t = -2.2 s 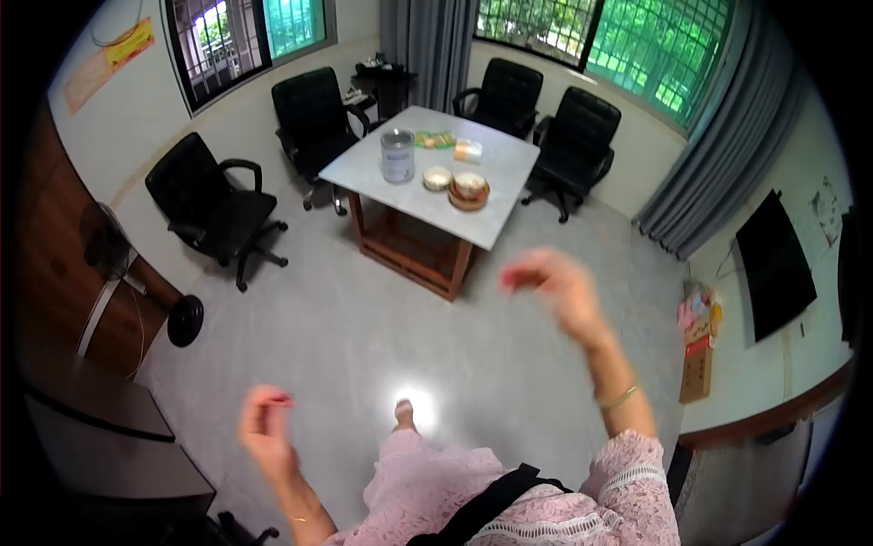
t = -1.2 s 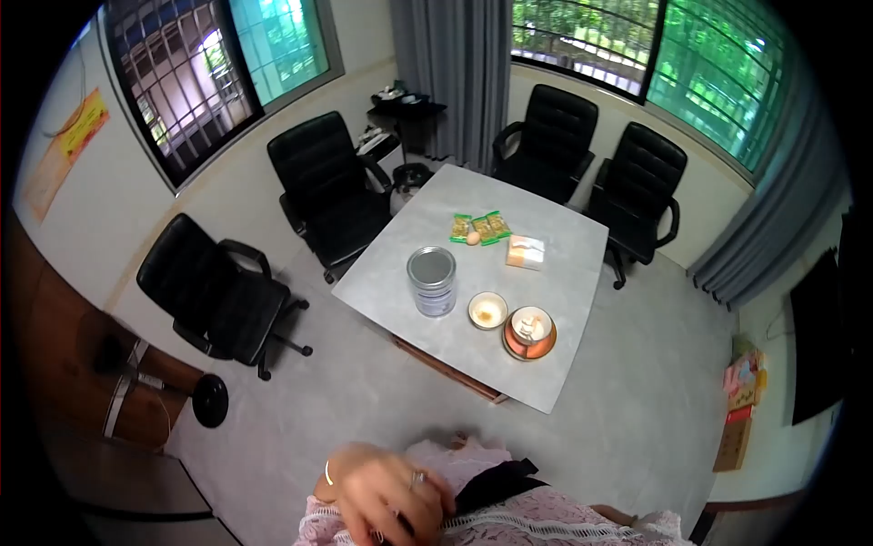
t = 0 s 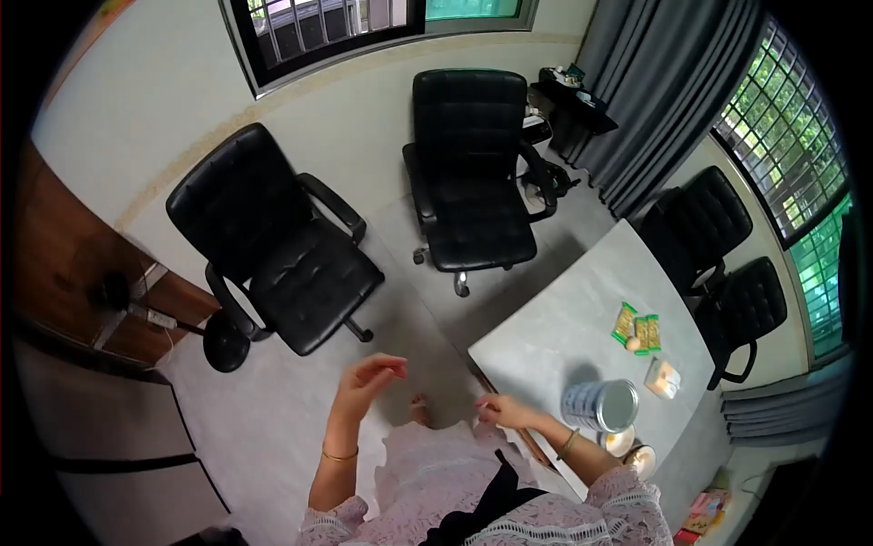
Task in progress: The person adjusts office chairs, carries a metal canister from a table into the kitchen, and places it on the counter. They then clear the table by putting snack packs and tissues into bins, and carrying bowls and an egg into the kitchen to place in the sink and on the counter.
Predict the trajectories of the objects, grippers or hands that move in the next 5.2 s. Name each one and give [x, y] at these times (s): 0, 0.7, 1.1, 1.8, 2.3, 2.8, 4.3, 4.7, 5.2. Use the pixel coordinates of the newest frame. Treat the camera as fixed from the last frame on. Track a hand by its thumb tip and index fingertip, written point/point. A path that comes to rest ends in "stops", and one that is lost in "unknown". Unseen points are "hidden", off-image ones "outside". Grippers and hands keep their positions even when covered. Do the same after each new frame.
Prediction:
black office chair: [280, 253] [280, 253] [278, 245] [290, 228] [306, 225] [312, 216] [324, 201] [320, 205] [327, 201]
black office chair: [473, 175] [473, 175] [468, 168] [458, 155] [457, 150] [452, 136] [427, 128] stops
left hand: [394, 372]/[403, 363] [343, 206]/[330, 213] [353, 211]/[331, 213] [372, 216]/[348, 216] [394, 212]/[369, 210] [399, 206]/[373, 206] [299, 283]/[274, 292] [295, 278]/[272, 278] [274, 328]/[266, 333]
right hand: [483, 413]/[480, 407] [428, 203]/[442, 193] [417, 213]/[432, 196] [423, 211]/[432, 195] [429, 206]/[437, 191] [433, 194]/[439, 178] [404, 203]/[403, 181] [403, 219]/[405, 192] [370, 303]/[377, 299]

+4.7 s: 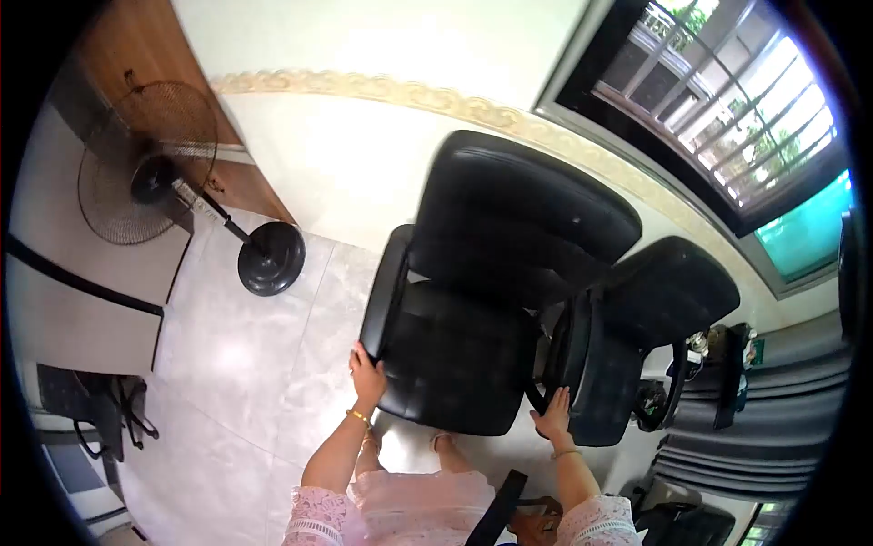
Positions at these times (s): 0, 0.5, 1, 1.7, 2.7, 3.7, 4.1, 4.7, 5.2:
black office chair: [477, 293] [501, 292] stops
black pedestal fan: [191, 198] [191, 198] [191, 198] [191, 198] [212, 174] [213, 244] stops
left hand: [380, 365]/[355, 342] [314, 388]/[302, 374] [229, 361]/[227, 361] [195, 265]/[199, 264] [213, 220]/[207, 206] [208, 334]/[208, 330] [259, 362]/[261, 358] [408, 503]/[417, 496] outside
right hand: [533, 412]/[562, 387] [426, 472]/[436, 469] [381, 470]/[397, 475] [284, 338]/[288, 339] [212, 318]/[220, 322] [221, 437]/[228, 441] [238, 536]/[243, 535] outside outside

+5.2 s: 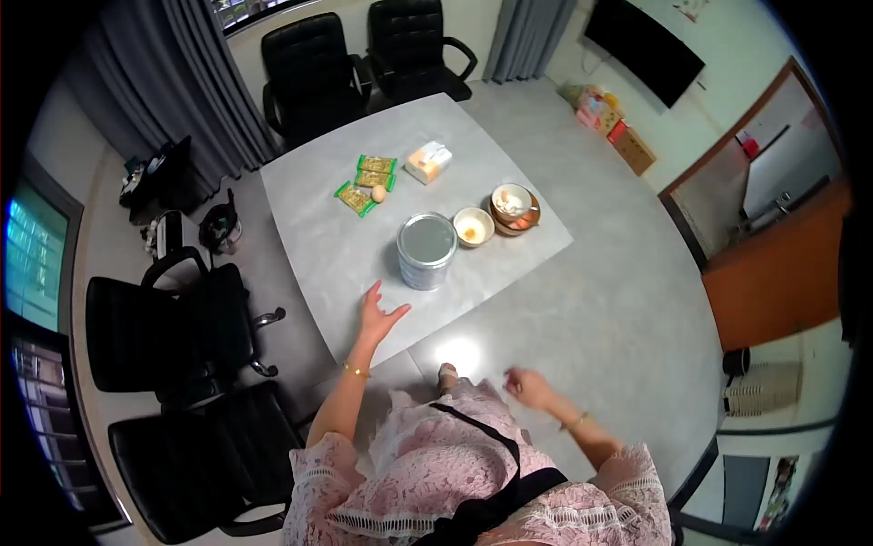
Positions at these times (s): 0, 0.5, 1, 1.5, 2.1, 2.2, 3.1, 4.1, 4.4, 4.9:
metal canister: [426, 251] [427, 254] [438, 269] [508, 280] [635, 322] [647, 328] [744, 422] [773, 462] [772, 473] [775, 482]
left hand: [405, 308]/[377, 283] [425, 283]/[394, 235] [439, 278]/[413, 239] [505, 290]/[490, 240] [644, 326]/[658, 284] [657, 330]/[675, 294] [748, 415]/[763, 409] [776, 461]/[781, 455] [776, 475]/[782, 468] [777, 484]/[783, 477]
right hand: [505, 387]/[507, 375] [437, 239]/[448, 230] [446, 248]/[455, 238] [527, 261]/[532, 257] [663, 326]/[647, 328] [673, 336]/[658, 340] [759, 426]/[753, 430] [781, 465]/[783, 466] [784, 472]/[784, 471] [782, 482]/[782, 482]

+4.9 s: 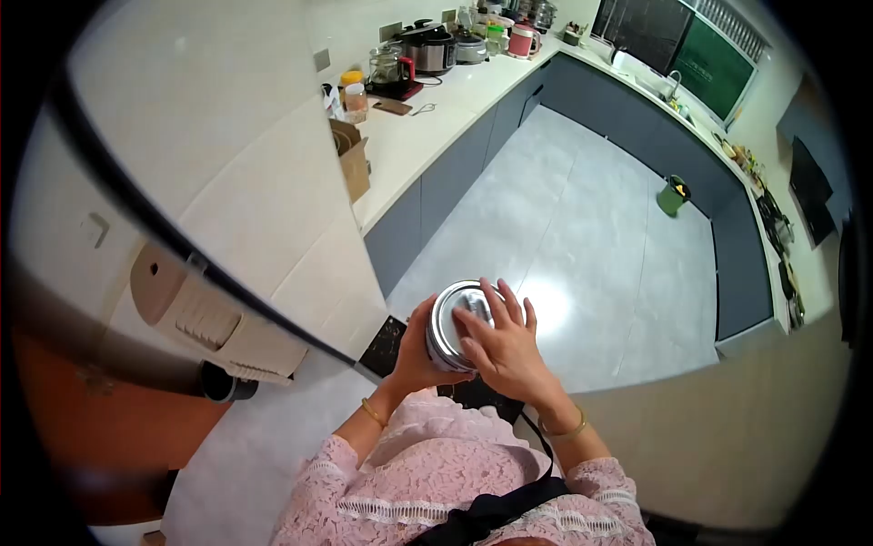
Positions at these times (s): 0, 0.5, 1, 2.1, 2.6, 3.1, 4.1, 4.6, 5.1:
metal canister: [461, 325] [462, 166] [396, 118] [344, 117] [348, 117] [348, 117] [348, 117] [348, 117] hidden
gold phone with strap: [393, 106] [393, 106] [393, 106] [393, 106] [388, 105] [390, 84] [341, 88] hidden hidden
left hand: [475, 373]/[440, 299] [483, 172]/[444, 140] [417, 108]/[380, 98] [366, 108]/[343, 111] [393, 148]/[379, 151] [399, 144]/[386, 147] [403, 179]/[393, 188] [395, 297]/[400, 306] [303, 464]/[311, 465]
right hand: [474, 341]/[471, 311] [498, 190]/[497, 167] [422, 135]/[421, 114] [375, 119]/[373, 108] [397, 113]/[398, 101] [399, 79]/[395, 84] [350, 95]/[355, 80] [390, 105]/[394, 103] [352, 342]/[353, 336]

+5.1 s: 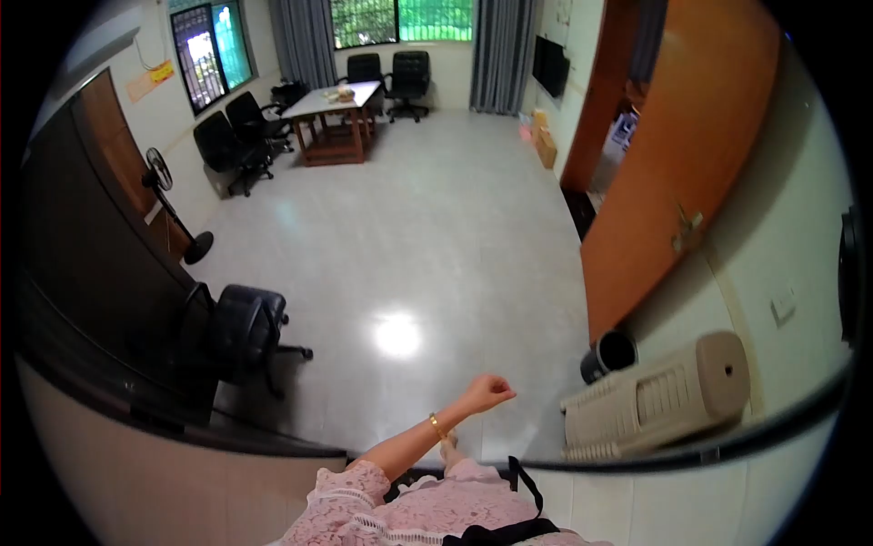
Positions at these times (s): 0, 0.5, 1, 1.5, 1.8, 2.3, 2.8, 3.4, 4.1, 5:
white bowl with food residue: hidden hidden [332, 99] [332, 99] [332, 99] [332, 99] [332, 99] [332, 100] [349, 91] [346, 89]
left hand: [513, 395]/[505, 396] [318, 419]/[312, 419] [354, 206]/[356, 210] [341, 214]/[338, 218] [330, 171]/[327, 175] [358, 106]/[359, 109] [337, 105]/[338, 106] [331, 103]/[333, 106] [347, 96]/[348, 98] [360, 89]/[364, 88]
right hand: [535, 497]/[537, 501] [461, 276]/[463, 281] [430, 213]/[437, 216] [415, 160]/[419, 162] [406, 148]/[409, 150] [404, 123]/[405, 125] [377, 93]/[378, 95] [352, 99]/[356, 101] [348, 88]/[350, 91] [353, 86]/[355, 86]

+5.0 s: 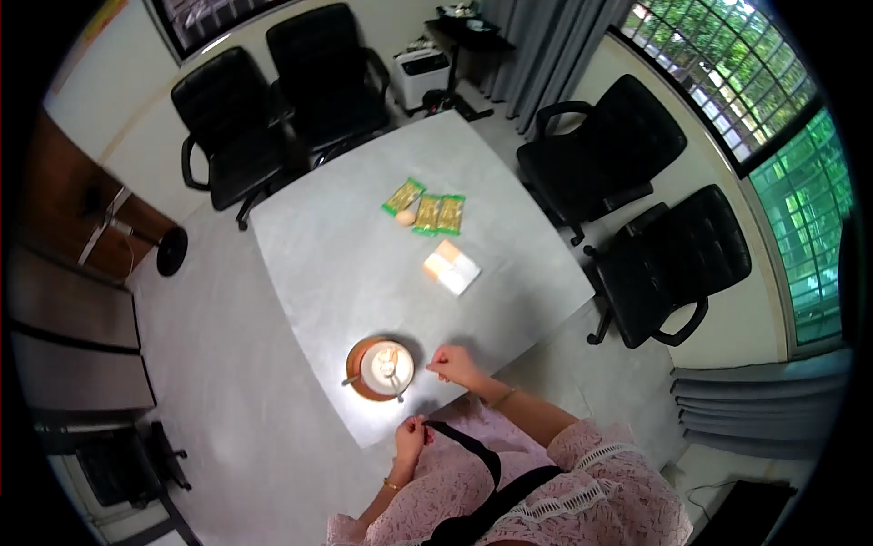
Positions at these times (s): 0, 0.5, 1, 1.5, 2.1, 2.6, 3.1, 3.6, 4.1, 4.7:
orange and white tissue pack: [452, 268] [452, 268] [452, 268] [455, 267] [528, 229] [527, 131] [491, 66] [486, 24] [482, 33] hidden
left hand: [420, 413]/[426, 427] [592, 324]/[604, 324] [561, 277]/[524, 286] [483, 265]/[450, 285] [554, 226]/[526, 242] [545, 139]/[514, 121] [496, 65]/[477, 48] [470, 46]/[449, 37] [451, 40]/[435, 39] [447, 113]/[447, 124]
right hand: [428, 364]/[436, 369] [572, 350]/[574, 361] [620, 298]/[616, 301] [611, 239]/[611, 243] [567, 191]/[567, 195] [548, 121]/[532, 113] [496, 58]/[495, 65] [495, 17]/[494, 21] [487, 26]/[491, 29] [430, 31]/[428, 32]

